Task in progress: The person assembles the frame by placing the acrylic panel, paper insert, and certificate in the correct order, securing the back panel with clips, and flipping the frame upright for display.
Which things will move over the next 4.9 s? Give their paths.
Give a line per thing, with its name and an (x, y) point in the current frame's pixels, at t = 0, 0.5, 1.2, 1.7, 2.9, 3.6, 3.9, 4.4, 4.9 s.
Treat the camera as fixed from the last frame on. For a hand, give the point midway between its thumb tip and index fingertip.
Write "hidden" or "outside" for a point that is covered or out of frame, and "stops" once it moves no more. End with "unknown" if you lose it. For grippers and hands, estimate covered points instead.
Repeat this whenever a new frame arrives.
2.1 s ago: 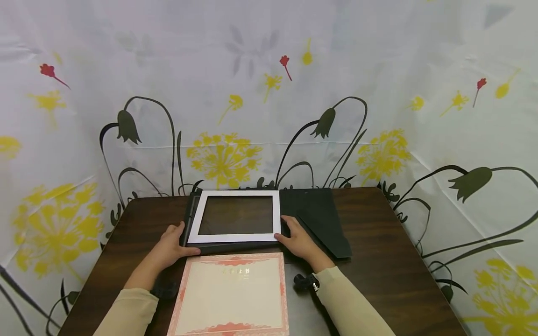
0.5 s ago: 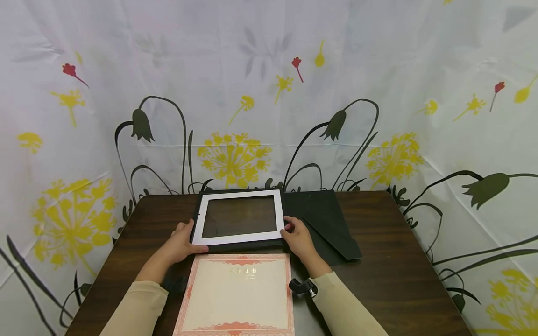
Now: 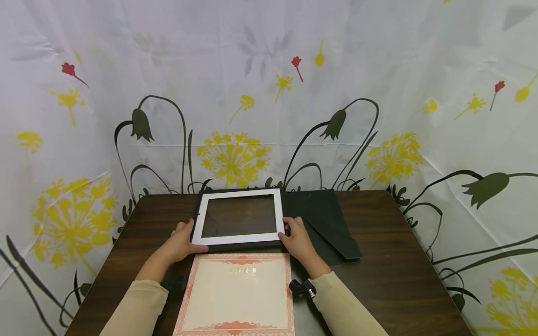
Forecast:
red-bordered certificate: (237, 295) (237, 295) (237, 295) (237, 295) (233, 297) (244, 292) (251, 282) (261, 239) (284, 203)
right hand: (270, 225) (272, 226) (274, 231) (269, 255) (272, 268) (280, 266) (286, 260) (296, 239) (312, 217)

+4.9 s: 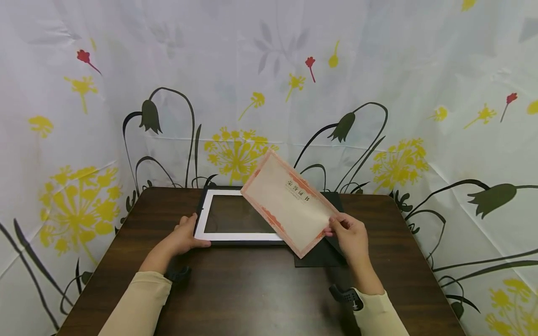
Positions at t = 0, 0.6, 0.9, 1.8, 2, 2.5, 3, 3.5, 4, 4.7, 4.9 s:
red-bordered certificate: (289, 203) (299, 189) (295, 192) (279, 203) (277, 208) (280, 214) (281, 214) (269, 214) (255, 214) (250, 214) (250, 214)
right hand: (317, 218) (324, 201) (320, 201) (307, 213) (303, 218) (308, 218) (312, 219) (299, 223) (287, 225) (281, 227) (282, 228)

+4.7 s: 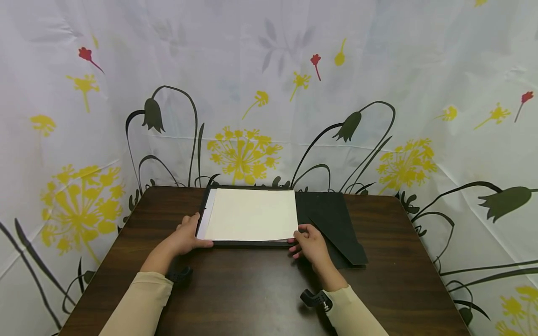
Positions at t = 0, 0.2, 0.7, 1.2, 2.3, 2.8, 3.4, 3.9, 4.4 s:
right hand: (284, 228) (285, 229) (286, 224) (280, 226) (279, 229) (280, 230) (316, 229) (341, 255) (340, 261)

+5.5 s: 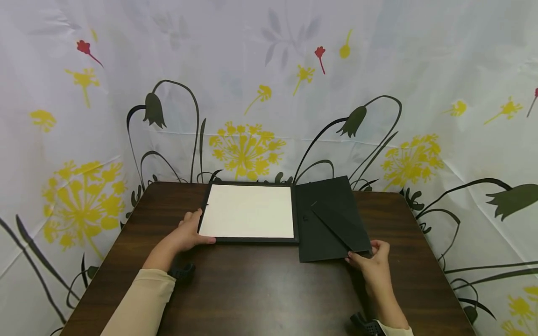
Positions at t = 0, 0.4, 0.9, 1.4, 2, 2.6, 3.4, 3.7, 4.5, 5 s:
black back panel with stand: (330, 219) (330, 217) (331, 218) (351, 221) (351, 218) (328, 218) (321, 213) (318, 210) (292, 206) (279, 208)
right hand: (347, 245) (330, 242) (327, 243) (362, 239) (379, 234) (363, 221) (351, 221) (348, 219) (321, 216) (309, 218)

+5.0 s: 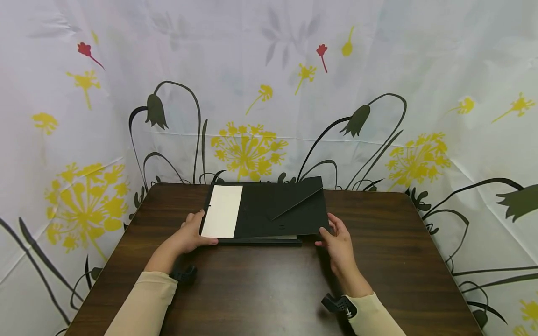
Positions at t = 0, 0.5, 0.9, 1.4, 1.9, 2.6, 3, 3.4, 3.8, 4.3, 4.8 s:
black back panel with stand: (282, 209) (272, 209) (271, 209) (269, 210) (268, 209) (257, 209) (251, 209) stops
right hand: (312, 219) (303, 219) (301, 221) (300, 223) (299, 223) (287, 222) (283, 222) stops

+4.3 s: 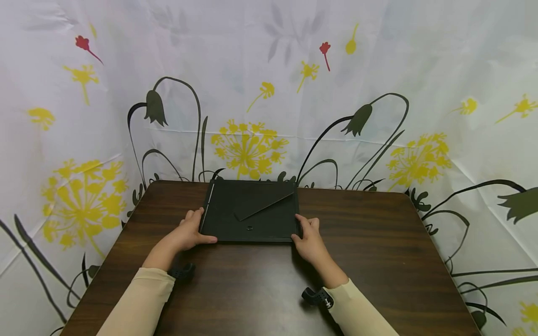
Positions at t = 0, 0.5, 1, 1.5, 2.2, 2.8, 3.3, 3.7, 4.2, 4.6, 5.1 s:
black back panel with stand: (251, 210) (251, 210) (251, 210) (251, 213) (256, 220) (262, 231) (261, 231) (261, 230) (263, 228) (264, 239) (263, 258)
black picture frame: (250, 212) (250, 212) (250, 212) (250, 214) (255, 222) (261, 232) (260, 232) (260, 231) (263, 229) (264, 240) (262, 259)
right hand: (283, 224) (282, 224) (282, 225) (282, 229) (288, 236) (299, 238) (298, 237) (299, 237) (306, 232) (308, 230) (310, 237)

